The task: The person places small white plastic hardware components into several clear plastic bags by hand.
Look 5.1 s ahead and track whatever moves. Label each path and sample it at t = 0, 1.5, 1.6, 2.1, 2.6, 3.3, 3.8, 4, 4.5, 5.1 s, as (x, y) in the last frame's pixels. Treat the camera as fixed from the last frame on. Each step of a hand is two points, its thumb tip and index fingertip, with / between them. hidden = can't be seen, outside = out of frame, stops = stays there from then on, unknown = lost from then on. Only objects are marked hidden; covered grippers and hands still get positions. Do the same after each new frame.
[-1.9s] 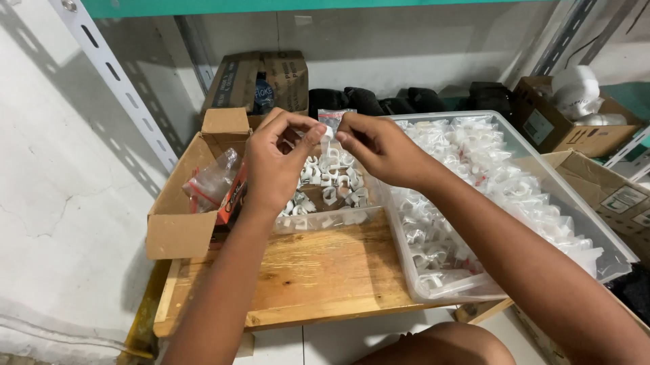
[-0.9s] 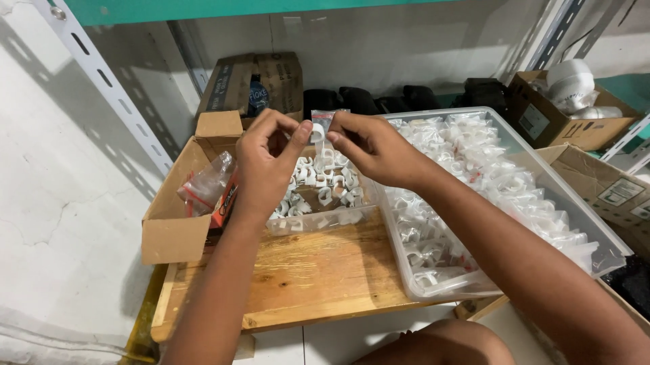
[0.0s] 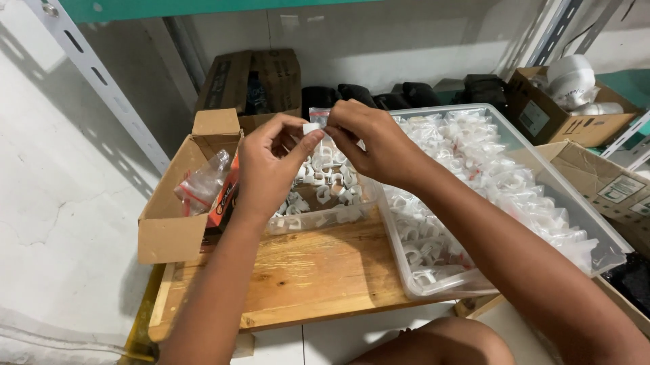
left hand: (321, 134)/(312, 132) (325, 139)/(324, 153) (317, 132)/(320, 148) (312, 130)/(315, 116) (314, 130)/(311, 124) (308, 138)/(325, 117) (325, 132)/(314, 139) (321, 127)/(309, 122) (313, 130)/(316, 125) (316, 132)/(319, 119)
right hand: (330, 126)/(336, 142) (341, 117)/(342, 134) (336, 119)/(338, 135) (334, 115)/(335, 135) (335, 118)/(329, 131) (334, 124)/(333, 140) (328, 129)/(329, 139) (326, 125)/(329, 137) (330, 132)/(332, 147) (326, 123)/(327, 136)

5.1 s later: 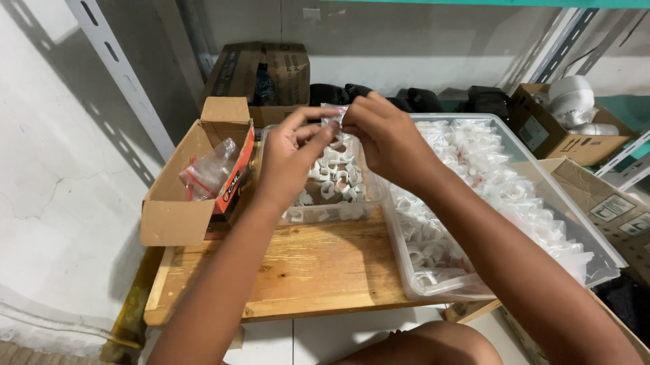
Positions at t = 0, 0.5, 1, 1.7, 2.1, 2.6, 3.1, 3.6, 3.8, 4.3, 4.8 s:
left hand: (334, 128)/(337, 115) (348, 138)/(340, 118) (322, 125)/(325, 119) (348, 131)/(340, 121) (326, 119)/(338, 136) (339, 129)/(345, 113) (336, 124)/(346, 154) (341, 140)/(340, 140) (337, 131)/(335, 121) (328, 134)/(332, 114) (353, 147)/(333, 112)
right hand: (345, 120)/(345, 132) (355, 118)/(354, 132) (339, 127)/(343, 142) (353, 119)/(346, 130) (345, 113)/(344, 129) (351, 117)/(353, 135) (355, 109)/(346, 126) (352, 113)/(345, 128) (351, 120)/(343, 135) (352, 118)/(347, 132) (352, 112)/(347, 125)

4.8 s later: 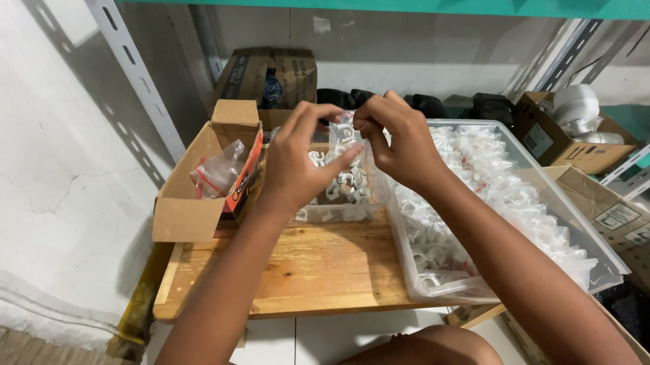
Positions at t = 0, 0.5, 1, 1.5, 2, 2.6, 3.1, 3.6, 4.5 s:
white plastic cable clip: (345, 127) (336, 135) (341, 131) (334, 127) (312, 120) (318, 121) stops
left hand: (360, 149)/(341, 115) (331, 124)/(333, 146) (351, 136)/(345, 122) (334, 129)/(343, 134) (323, 127)/(330, 132) (320, 121)/(327, 117) (323, 124)/(331, 120) (319, 120)/(330, 119) (323, 121)/(340, 115)
right hand: (359, 115)/(354, 128) (353, 121)/(349, 137) (357, 121)/(359, 135) (351, 119)/(354, 136) (356, 117)/(357, 130) (361, 110)/(361, 118) (357, 117)/(355, 120) (357, 118)/(353, 121) (358, 116)/(367, 117)

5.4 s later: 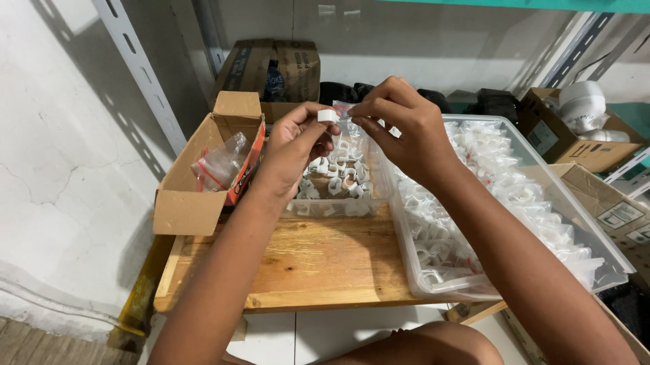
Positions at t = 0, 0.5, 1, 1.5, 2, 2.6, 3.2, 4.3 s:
white plastic cable clip: (328, 116) (334, 122) (339, 121) (334, 116) (342, 122) (341, 118) (341, 113) (352, 99)
left hand: (328, 116)/(335, 113) (336, 120)/(340, 117) (339, 118)/(342, 115) (334, 116)/(340, 109) (345, 124)/(348, 110) (341, 119)/(336, 107) (342, 117)/(340, 103) (336, 122)/(332, 89)
right hand: (357, 113)/(352, 116) (353, 121)/(354, 114) (353, 119)/(353, 127) (355, 115)/(354, 117) (358, 113)/(357, 122) (355, 115)/(350, 113) (355, 112)/(349, 114) (373, 96)/(369, 117)

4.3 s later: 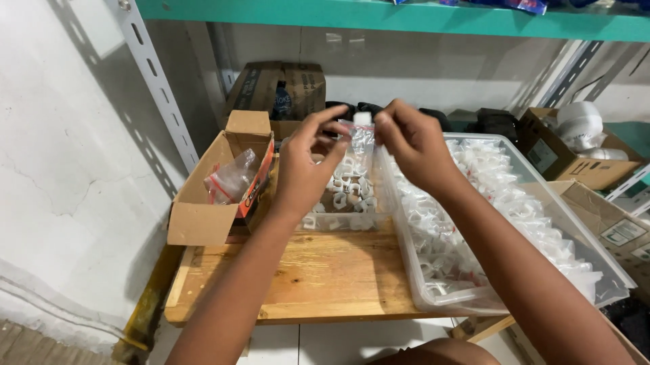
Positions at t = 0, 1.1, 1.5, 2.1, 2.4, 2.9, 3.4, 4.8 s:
clear zip bag with red seal: (356, 146) (344, 149) (352, 147) (349, 149) (353, 158) (350, 149) (346, 147) (359, 137)
white plastic cable clip: (363, 119) hidden hidden (379, 125) (367, 137) hidden hidden hidden
left hand: (347, 139)/(344, 109) (332, 154)/(315, 134) (337, 141)/(337, 129) (345, 139)/(340, 133) (354, 147)/(349, 135) (347, 134)/(345, 131) (343, 133)/(343, 131) (343, 163)/(340, 152)
right hand: (382, 117)/(378, 135) (364, 151)/(362, 154) (366, 152)/(362, 157) (390, 110)/(385, 114) (378, 121)/(373, 123) (369, 133)/(368, 123) (360, 144)/(358, 134) (378, 128)/(372, 109)

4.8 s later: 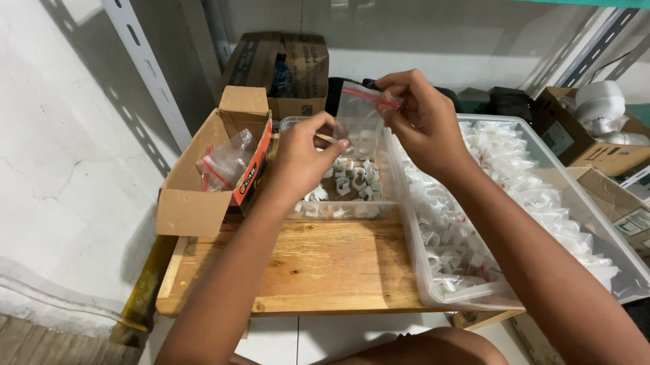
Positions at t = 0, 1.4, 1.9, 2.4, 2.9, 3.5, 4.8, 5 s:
left hand: (345, 145)/(342, 134) (336, 182)/(345, 169) (336, 182)/(343, 170) (338, 174)/(341, 164) (334, 153)/(344, 138) (358, 153)/(363, 122) (364, 136)/(362, 118) (367, 136)/(361, 122)
right hand: (385, 107)/(379, 85) (369, 161)/(362, 160) (363, 201)/(361, 194) (363, 194)/(363, 194) (373, 146)/(368, 139) (372, 140)/(375, 119) (380, 119)/(376, 135) (381, 119)/(377, 133)

